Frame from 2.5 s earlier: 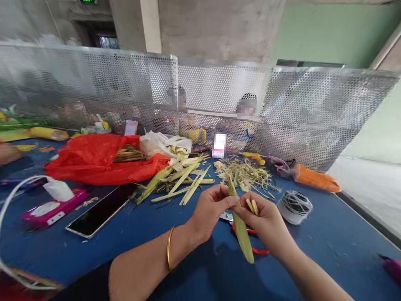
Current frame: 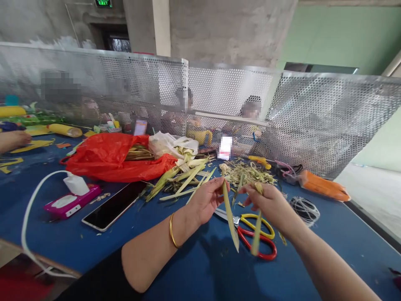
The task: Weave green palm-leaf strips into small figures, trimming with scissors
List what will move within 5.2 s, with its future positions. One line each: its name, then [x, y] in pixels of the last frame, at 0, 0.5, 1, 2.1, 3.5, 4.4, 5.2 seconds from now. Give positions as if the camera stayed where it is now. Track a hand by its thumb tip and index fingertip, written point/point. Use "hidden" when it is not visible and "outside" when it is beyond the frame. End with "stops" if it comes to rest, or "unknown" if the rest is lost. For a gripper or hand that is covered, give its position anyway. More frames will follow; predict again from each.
green palm leaf: [230, 216] [226, 218] [232, 210] [246, 218] [229, 227] [238, 220] [239, 231]
bundle of palm-leaf strips: [266, 205] [252, 219] [258, 219] [261, 201] [259, 198] [263, 198] [258, 197]
left hand: [226, 177]/[226, 182] [224, 178]/[224, 182] [242, 197]/[237, 197] [239, 188]/[242, 195] [240, 192]/[238, 202] [247, 215]/[241, 212] [241, 196]/[238, 202]
right hand: [244, 188]/[241, 196] [228, 210]/[226, 213] [234, 200]/[238, 207] [241, 198]/[247, 204] [240, 195]/[243, 201] [242, 192]/[247, 198] [237, 197]/[241, 200]

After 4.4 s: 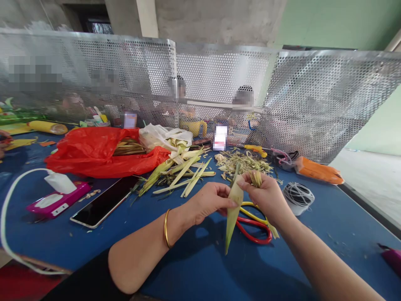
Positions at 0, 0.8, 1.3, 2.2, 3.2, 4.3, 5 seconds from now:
green palm leaf: [233, 209] [234, 220] [235, 222] [231, 218] [212, 190] hidden [218, 178]
bundle of palm-leaf strips: [258, 186] [253, 185] [251, 185] [252, 184] [364, 218] [273, 200] [289, 198]
left hand: [242, 203]/[236, 201] [235, 185]/[233, 191] [233, 186]/[233, 191] [234, 181]/[231, 190] [204, 165]/[201, 171] unknown
right hand: [237, 181]/[242, 186] [232, 187]/[236, 189] [233, 187]/[238, 193] [235, 183]/[239, 189] [343, 217]/[340, 214] [249, 188]/[241, 188] [261, 185]/[251, 181]

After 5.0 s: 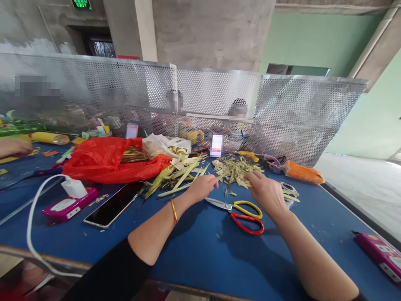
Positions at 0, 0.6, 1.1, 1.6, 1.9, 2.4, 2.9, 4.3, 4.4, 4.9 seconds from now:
green palm leaf: [216, 179] [213, 192] hidden hidden hidden hidden hidden hidden hidden hidden
bundle of palm-leaf strips: [276, 192] [253, 196] [231, 198] [228, 192] [218, 184] [226, 188] [211, 192] [212, 187] stops
left hand: [219, 182]/[217, 189] [224, 185]/[224, 190] [230, 195]/[238, 198] [230, 191]/[235, 193] [226, 177]/[228, 179] [234, 187]/[237, 193] [214, 179]/[220, 179] [213, 177]/[217, 176] stops
right hand: [252, 183]/[244, 180] [227, 197]/[229, 197] [215, 218]/[209, 208] [215, 215]/[206, 203] [234, 180]/[231, 170] [237, 168]/[240, 180] [253, 172]/[250, 172] [215, 205]/[216, 195] stops

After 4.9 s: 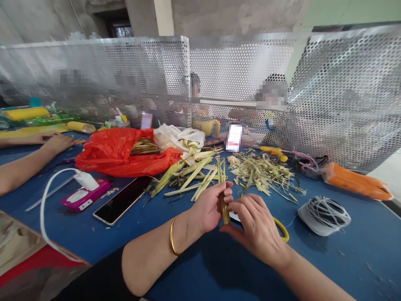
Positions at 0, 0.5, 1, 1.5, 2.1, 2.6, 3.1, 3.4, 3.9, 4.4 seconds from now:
bundle of palm-leaf strips: [223, 196] [244, 196] [244, 196] [222, 202] [212, 214] [215, 223] [217, 237] [217, 239] [213, 228] [212, 225]
scissors with red and yellow handles: [257, 229] [257, 229] [257, 229] [257, 229] [255, 231] [248, 252] [248, 252] [248, 252] [248, 252] [244, 248]
spool of grey string: [323, 216] [323, 216] [323, 216] [323, 216] [323, 216] [323, 216] [323, 216] [323, 216] [309, 213] [316, 214]
left hand: [226, 183]/[230, 184] [252, 197]/[247, 209] [243, 196]/[242, 208] [240, 202]/[240, 211] [239, 192]/[236, 203] [245, 202]/[240, 211] [251, 216]/[247, 223] [248, 217]/[245, 225] [240, 206]/[238, 212] [239, 201]/[237, 207]
right hand: [222, 225]/[227, 214] [243, 193]/[238, 191] [256, 183]/[257, 190] [240, 195]/[244, 204] [268, 243]/[265, 243] [297, 218]/[290, 223] [256, 242]/[257, 250] [244, 256]/[242, 259] [300, 206]/[309, 195] [261, 264]/[246, 230]

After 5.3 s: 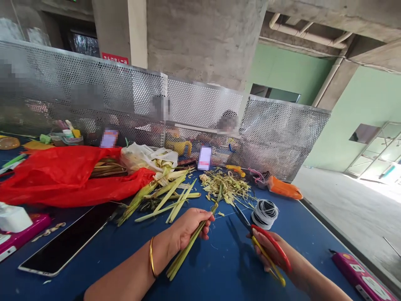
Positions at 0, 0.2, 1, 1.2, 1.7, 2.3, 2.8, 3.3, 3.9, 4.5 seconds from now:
bundle of palm-leaf strips: [191, 242] [191, 239] [195, 237] [196, 238] [197, 238] [205, 235] [195, 219] [198, 225] [198, 229] [193, 224]
left hand: [215, 212]/[213, 220] [215, 211]/[213, 219] [221, 212]/[216, 222] [217, 211]/[217, 218] [219, 214]/[218, 223] [221, 230]/[220, 241] [211, 206]/[212, 215] [210, 214]/[214, 225] [218, 229]/[217, 238] [214, 223]/[213, 231]
right hand: [250, 227]/[252, 243] [245, 241]/[252, 249] [216, 218]/[217, 227] [225, 211]/[226, 220] [228, 209]/[230, 219] [232, 209]/[234, 217] [224, 221]/[223, 231] [217, 241]/[216, 253] [233, 206]/[235, 218] [225, 220]/[226, 233]

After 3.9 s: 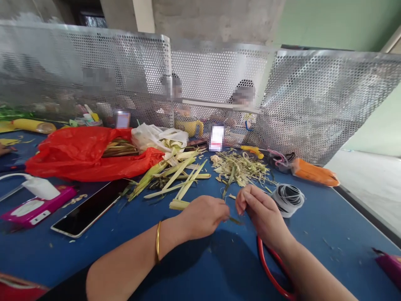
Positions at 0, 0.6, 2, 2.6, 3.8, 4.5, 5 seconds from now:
bundle of palm-leaf strips: [204, 212] [198, 206] [207, 212] [198, 206] [197, 209] [197, 213] [206, 222]
left hand: [225, 214]/[225, 223] [221, 207]/[221, 215] [230, 213]/[230, 219] [219, 203]/[221, 208] [220, 208]/[221, 214] [220, 206]/[220, 212] [228, 226]/[227, 231]
right hand: [244, 191]/[246, 205] [233, 206]/[234, 220] [243, 192]/[246, 199] [234, 207]/[235, 219] [229, 209]/[232, 221] [230, 212]/[229, 223] [232, 202]/[236, 214]

